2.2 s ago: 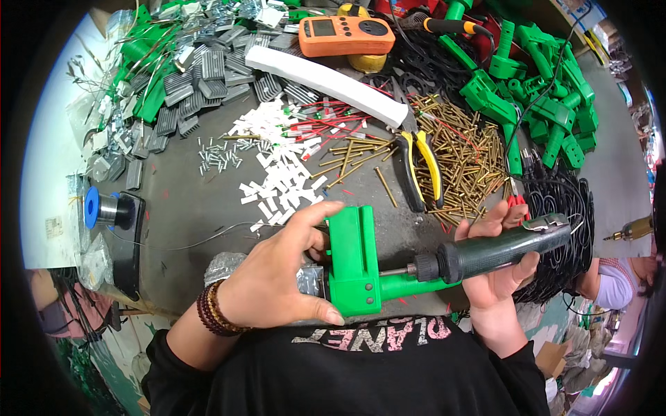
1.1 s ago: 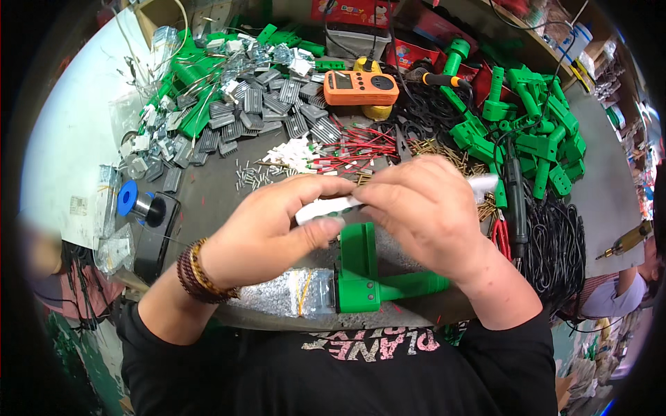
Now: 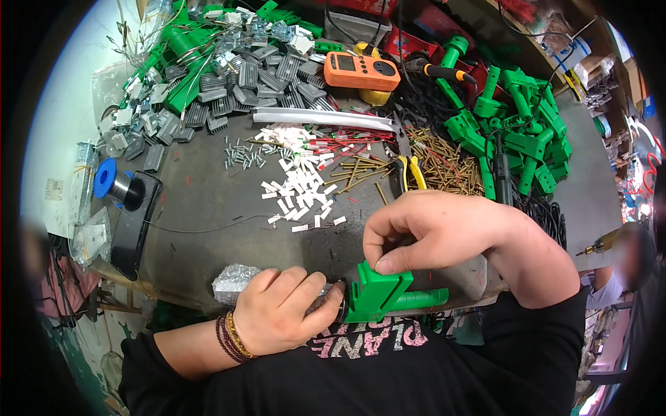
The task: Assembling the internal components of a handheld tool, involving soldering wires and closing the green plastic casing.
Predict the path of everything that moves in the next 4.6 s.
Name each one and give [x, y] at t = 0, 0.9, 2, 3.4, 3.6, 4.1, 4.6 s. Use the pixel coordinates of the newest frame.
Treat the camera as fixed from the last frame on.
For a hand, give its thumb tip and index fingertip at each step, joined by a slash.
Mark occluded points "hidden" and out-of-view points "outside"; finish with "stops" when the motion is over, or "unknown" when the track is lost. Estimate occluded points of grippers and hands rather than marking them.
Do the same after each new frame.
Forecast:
green tool body with bubble-wrapped plate: [346, 302] [348, 255] [344, 253] [331, 248] [331, 247] [323, 245] [320, 245]
gray ribbed insert: hidden hidden [198, 107] [319, 305] stops
left hand: [323, 305]/[336, 292] [215, 138]/[210, 122] [217, 127]/[196, 117] [308, 318]/[329, 290] [303, 314]/[325, 288] [317, 317]/[323, 289] [323, 319]/[318, 290]
right hand: [384, 271]/[378, 265] [400, 270]/[397, 246] [366, 322]/[367, 305] [367, 319]/[359, 314] [366, 320]/[360, 316] [362, 325]/[352, 315] [361, 328]/[349, 317]

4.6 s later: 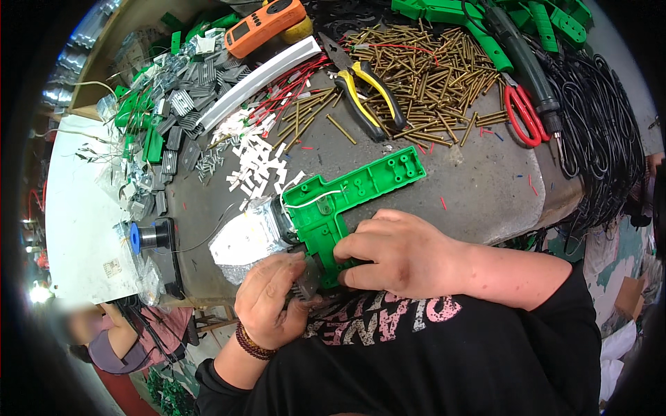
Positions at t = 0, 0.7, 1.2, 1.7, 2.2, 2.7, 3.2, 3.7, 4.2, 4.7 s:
long white strip: [257, 79] [257, 79] [257, 79] [257, 79] [257, 79] [257, 79] [242, 98] [245, 89] stops
green tool body with bubble-wrapped plate: [310, 208] [310, 210] [313, 212] [310, 208] [297, 207] [304, 223] [312, 225] [324, 220] [294, 237] [289, 247]
red indicator lead wires: hidden hidden hidden hidden hidden hidden hidden [256, 119] [304, 137] [305, 145]
left hand: [319, 290]/[297, 261] [316, 289]/[297, 259] [310, 288]/[308, 260] [306, 288]/[297, 248] [408, 263]/[378, 164] [286, 225]/[270, 195] [300, 232]/[295, 222] [312, 227]/[301, 221] [278, 198]/[277, 211] [273, 199]/[274, 210]
right hand: [382, 288]/[350, 281] [378, 286]/[353, 285] [376, 289]/[356, 287] [368, 282]/[364, 281] [368, 284]/[342, 266] [350, 181]/[335, 168] [256, 102]/[256, 91] [261, 125]/[263, 114] [339, 216]/[321, 207] [344, 221]/[326, 211]

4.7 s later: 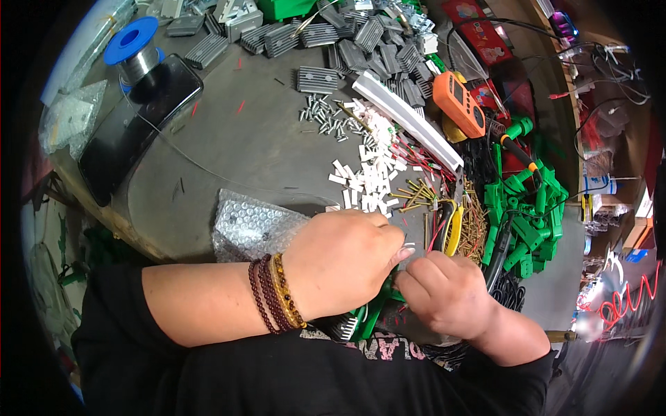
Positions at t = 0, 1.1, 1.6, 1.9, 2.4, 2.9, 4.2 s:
green tool body with bubble-wrapped plate: [381, 296] [373, 312] [372, 310] [369, 312] [366, 320] [368, 320] [374, 296]
red indicator lead wires: [433, 237] [424, 237] [423, 261] [420, 261] hidden hidden [408, 247]
left hand: [401, 255]/[378, 254] [404, 258]/[380, 257] [395, 258]/[377, 255] [395, 260]/[376, 257] [397, 264]/[382, 260] [396, 266]/[383, 260] [396, 271]/[381, 264]
right hand: [411, 298]/[413, 288] [385, 276]/[389, 255] [419, 304]/[404, 281] [409, 310]/[406, 301] [396, 293]/[404, 291] [381, 290]/[385, 261] [394, 292]/[406, 285]

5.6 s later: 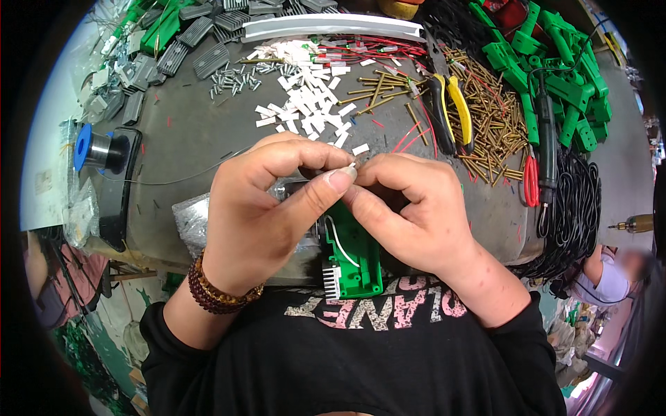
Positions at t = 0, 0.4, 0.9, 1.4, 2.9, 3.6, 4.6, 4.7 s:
red indicator lead wires: [408, 140] [408, 142] [410, 147] [427, 150] [418, 161] [420, 145] [403, 152] [402, 153]
left hand: [339, 178]/[338, 164] [342, 181]/[342, 166] [345, 182]/[343, 169] [345, 188]/[343, 178] [361, 224]/[355, 219] [373, 213]/[357, 199] [363, 193]/[360, 185] [363, 194]/[359, 186]
right hand: [354, 196]/[359, 193] [352, 197]/[356, 189] [354, 199]/[358, 191] [370, 201]/[372, 190] [402, 227]/[408, 219] [396, 208]/[403, 206] [419, 189]/[422, 170] [418, 186]/[418, 169]

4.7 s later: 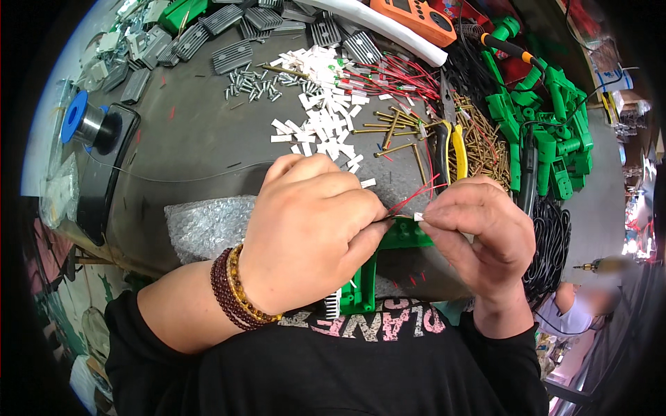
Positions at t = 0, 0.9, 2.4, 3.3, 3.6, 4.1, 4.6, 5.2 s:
red indicator lead wires: [412, 196] [412, 196] [385, 223] [411, 208] [412, 209] [412, 207] [418, 203] [425, 202]
small white insulating sleeve: [419, 216] hidden [371, 213] [371, 213] [371, 213] [371, 213] hidden hidden
left hand: [369, 227]/[368, 220] [371, 241]/[371, 224] [330, 271]/[332, 266] [363, 267]/[369, 257] [370, 268]/[365, 254] [356, 263]/[368, 251] [365, 257]/[370, 247] [373, 271]/[370, 265]
right hand: [422, 228]/[430, 216] [399, 227]/[412, 218] [409, 214]/[406, 204] [400, 276]/[403, 266] [399, 263]/[402, 248] [389, 264]/[400, 251] [392, 260]/[398, 263] [396, 253]/[399, 262]

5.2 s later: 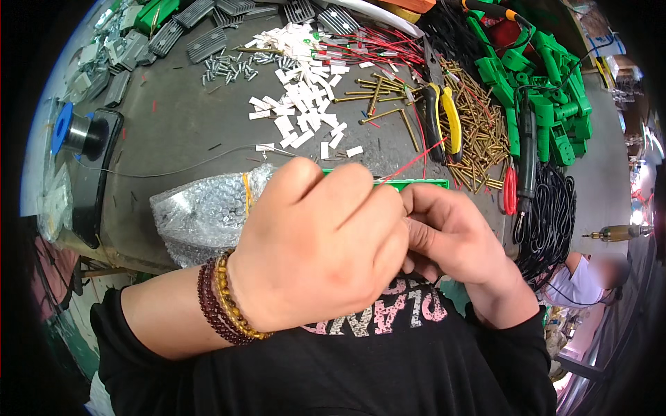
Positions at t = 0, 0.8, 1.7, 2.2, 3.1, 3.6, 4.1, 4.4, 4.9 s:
red indicator lead wires: [413, 162] [409, 162] [396, 159] stops
bundled black power cord: hidden hidden [571, 195] [599, 200] [568, 180] [521, 177] [515, 177] stops
yellow and black pliers: [439, 107] [439, 107] [439, 107] [439, 107] [439, 107] [439, 107] [417, 107] stops
left hand: [365, 243]/[359, 236] [362, 230]/[356, 227] [379, 291]/[382, 254] [457, 321]/[471, 286] [465, 307]/[454, 297] [426, 277]/[439, 262] [401, 83]/[405, 73] [405, 82]/[414, 69] [394, 82]/[388, 72]
right hand: [389, 222]/[394, 232] [404, 243]/[413, 213] [566, 205]/[575, 205] [604, 193]/[589, 168] [553, 171]/[548, 161] [416, 282]/[414, 271] [428, 280]/[429, 274] [425, 282]/[424, 274] [429, 278]/[429, 269]

